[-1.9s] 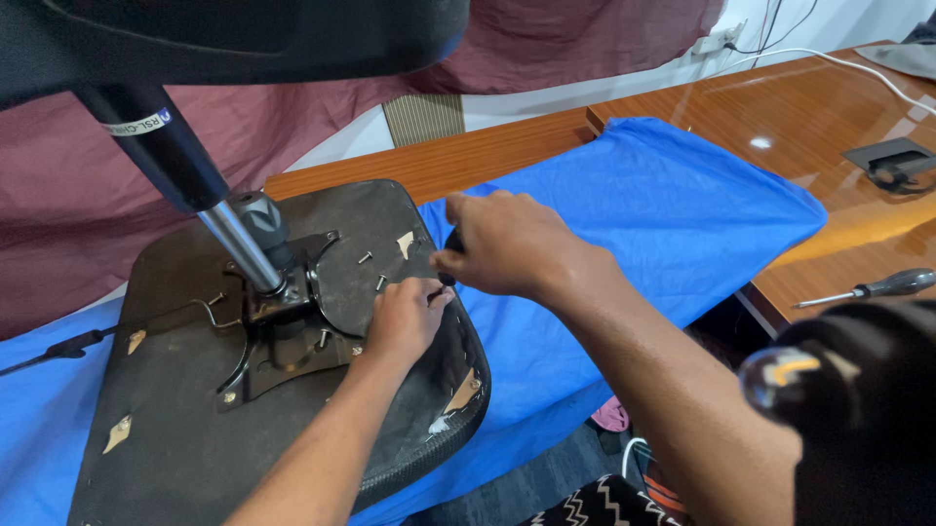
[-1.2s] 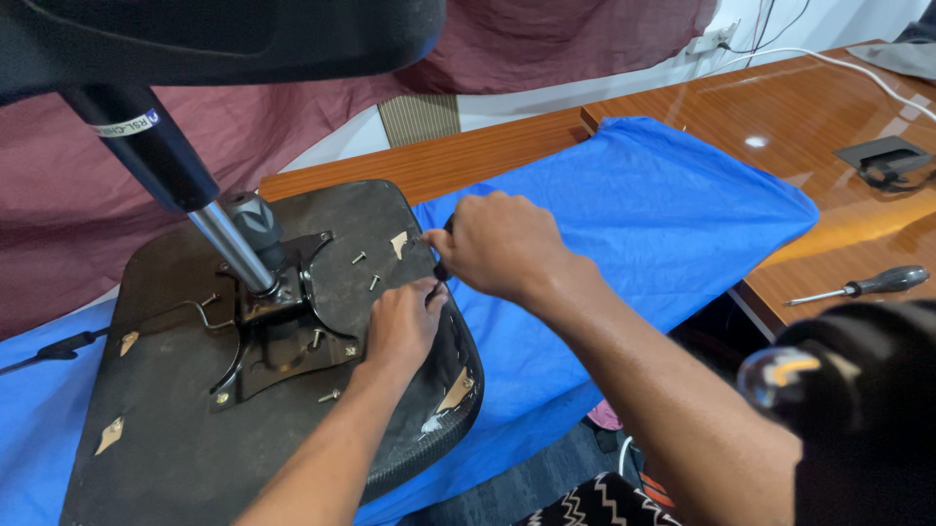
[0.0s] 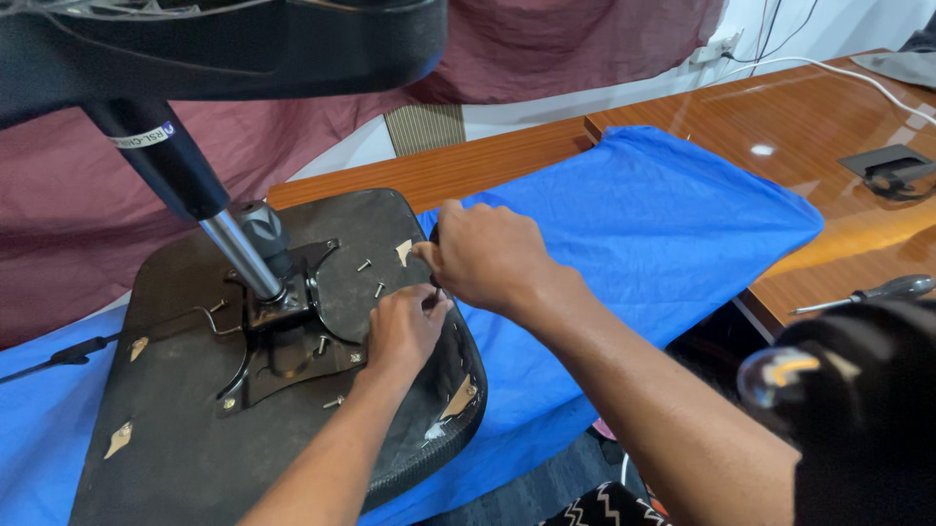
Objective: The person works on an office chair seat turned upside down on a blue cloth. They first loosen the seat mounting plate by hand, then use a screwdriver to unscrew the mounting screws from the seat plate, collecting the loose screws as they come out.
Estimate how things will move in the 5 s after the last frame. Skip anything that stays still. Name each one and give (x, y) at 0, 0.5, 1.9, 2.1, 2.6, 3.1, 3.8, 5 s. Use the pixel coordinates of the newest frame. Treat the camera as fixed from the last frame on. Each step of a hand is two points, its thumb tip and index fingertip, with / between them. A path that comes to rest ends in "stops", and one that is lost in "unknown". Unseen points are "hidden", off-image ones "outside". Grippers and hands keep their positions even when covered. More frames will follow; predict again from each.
left hand: (449, 300)/(439, 296) (446, 298)/(440, 291) (446, 289)/(437, 293) (450, 294)/(436, 295) (455, 286)/(442, 273) (464, 283)/(448, 266) (451, 272)/(446, 252) (458, 280)/(456, 265)
right hand: (422, 249)/(462, 236) (431, 251)/(464, 251) (424, 269)/(458, 251) (422, 253)/(457, 236) (436, 260)/(456, 244) (436, 247)/(479, 243) (439, 244)/(446, 212) (432, 252)/(446, 218)

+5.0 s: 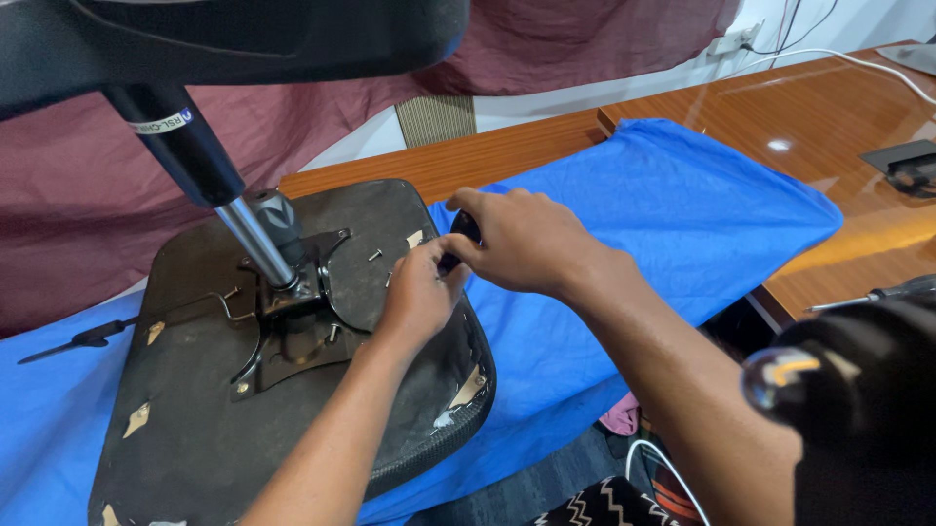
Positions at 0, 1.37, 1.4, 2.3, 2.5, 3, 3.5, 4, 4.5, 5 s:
black-handled screwdriver: (453, 254) (447, 255) (447, 254) (438, 250) (439, 252) (438, 247) (435, 245) (437, 246) (440, 246) (446, 250)
left hand: (466, 271)/(464, 256) (468, 269)/(462, 253) (466, 268)/(457, 251) (455, 267)/(443, 261) (460, 273)/(455, 259) (462, 266)/(452, 247) (459, 264)/(442, 251) (455, 262)/(444, 252) (458, 263)/(451, 248) (465, 267)/(460, 249)
right hand: (440, 242)/(455, 209) (435, 243)/(470, 234) (435, 241)/(477, 234) (423, 242)/(459, 230) (434, 253)/(423, 216) (429, 245)/(428, 211) (431, 249)/(432, 215) (426, 237)/(440, 212) (431, 240)/(466, 218) (423, 246)/(435, 215)

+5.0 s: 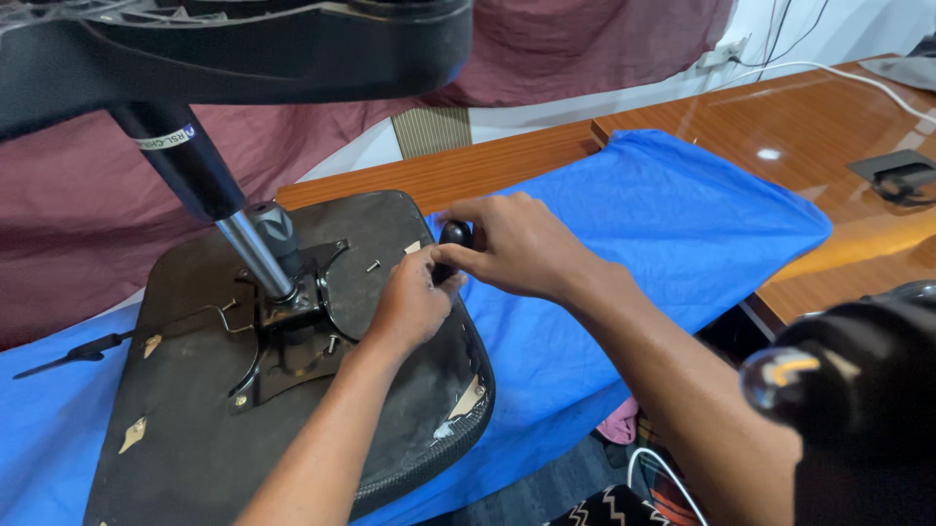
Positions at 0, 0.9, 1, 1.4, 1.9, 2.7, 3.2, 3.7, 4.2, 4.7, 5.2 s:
right hand: (428, 255)/(439, 225) (446, 245)/(481, 239) (451, 246)/(482, 237) (437, 250)/(474, 244) (426, 256)/(443, 220) (414, 270)/(423, 229) (431, 258)/(438, 232) (441, 243)/(476, 237) (444, 243)/(478, 230) (439, 250)/(479, 225) (448, 256)/(458, 229)

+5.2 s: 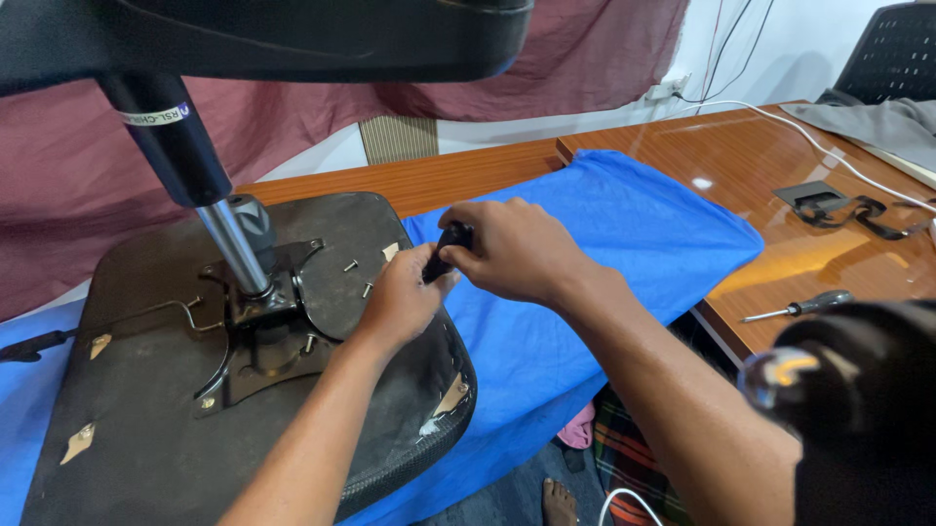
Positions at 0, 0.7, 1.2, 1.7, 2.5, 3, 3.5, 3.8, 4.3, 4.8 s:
black-handled screwdriver: (442, 259) (443, 260) (445, 256) (443, 259) (440, 251) (421, 250) (422, 250) (438, 252) stops
left hand: (459, 277)/(456, 263) (461, 274)/(455, 252) (458, 275)/(453, 265) (457, 276)/(457, 259) (460, 272)/(465, 254) (443, 267)/(442, 252) (438, 268)/(434, 243) (460, 274)/(465, 250) (456, 282)/(442, 255) (449, 278)/(440, 259)
right hand: (442, 254)/(448, 230) (438, 250)/(470, 245) (446, 255)/(455, 224) (440, 255)/(464, 246) (442, 247)/(459, 230) (419, 240)/(454, 226) (417, 246)/(437, 232) (424, 252)/(447, 229) (420, 247)/(456, 243) (417, 252)/(463, 247)

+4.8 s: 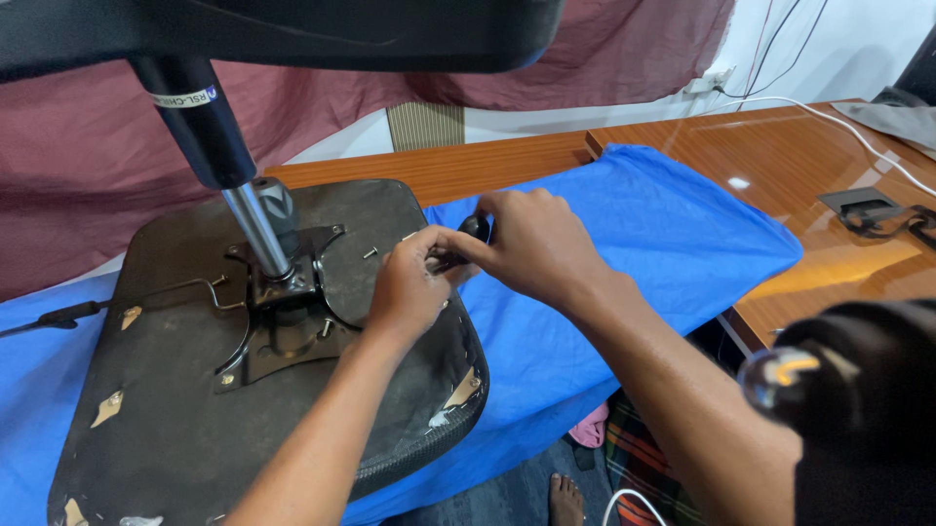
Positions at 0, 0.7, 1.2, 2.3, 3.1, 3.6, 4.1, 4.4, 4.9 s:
right hand: (444, 241)/(490, 238) (440, 235)/(480, 226) (437, 237)/(470, 223) (442, 242)/(485, 225) (448, 236)/(487, 227) (450, 238)/(474, 221) (458, 240)/(453, 202) (454, 245)/(482, 213) (459, 244)/(465, 206)

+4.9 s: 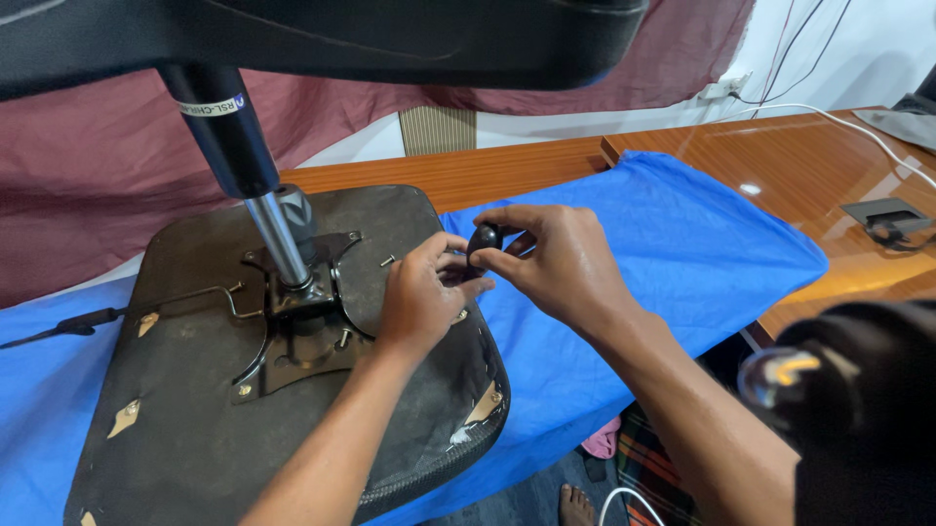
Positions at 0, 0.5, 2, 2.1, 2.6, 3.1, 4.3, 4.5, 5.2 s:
left hand: (490, 286)/(469, 258) (491, 287)/(491, 266) (493, 288)/(479, 265) (494, 285)/(487, 260) (499, 283)/(495, 255) (505, 290)/(486, 256) (508, 288)/(489, 254) (500, 284)/(494, 254) (506, 280)/(491, 246)
right hand: (477, 259)/(483, 218) (486, 262)/(490, 226) (468, 260)/(489, 221) (482, 262)/(478, 230) (487, 255)/(495, 231) (486, 249)/(513, 233) (483, 248)/(518, 245) (493, 256)/(492, 225) (487, 255)/(509, 246)

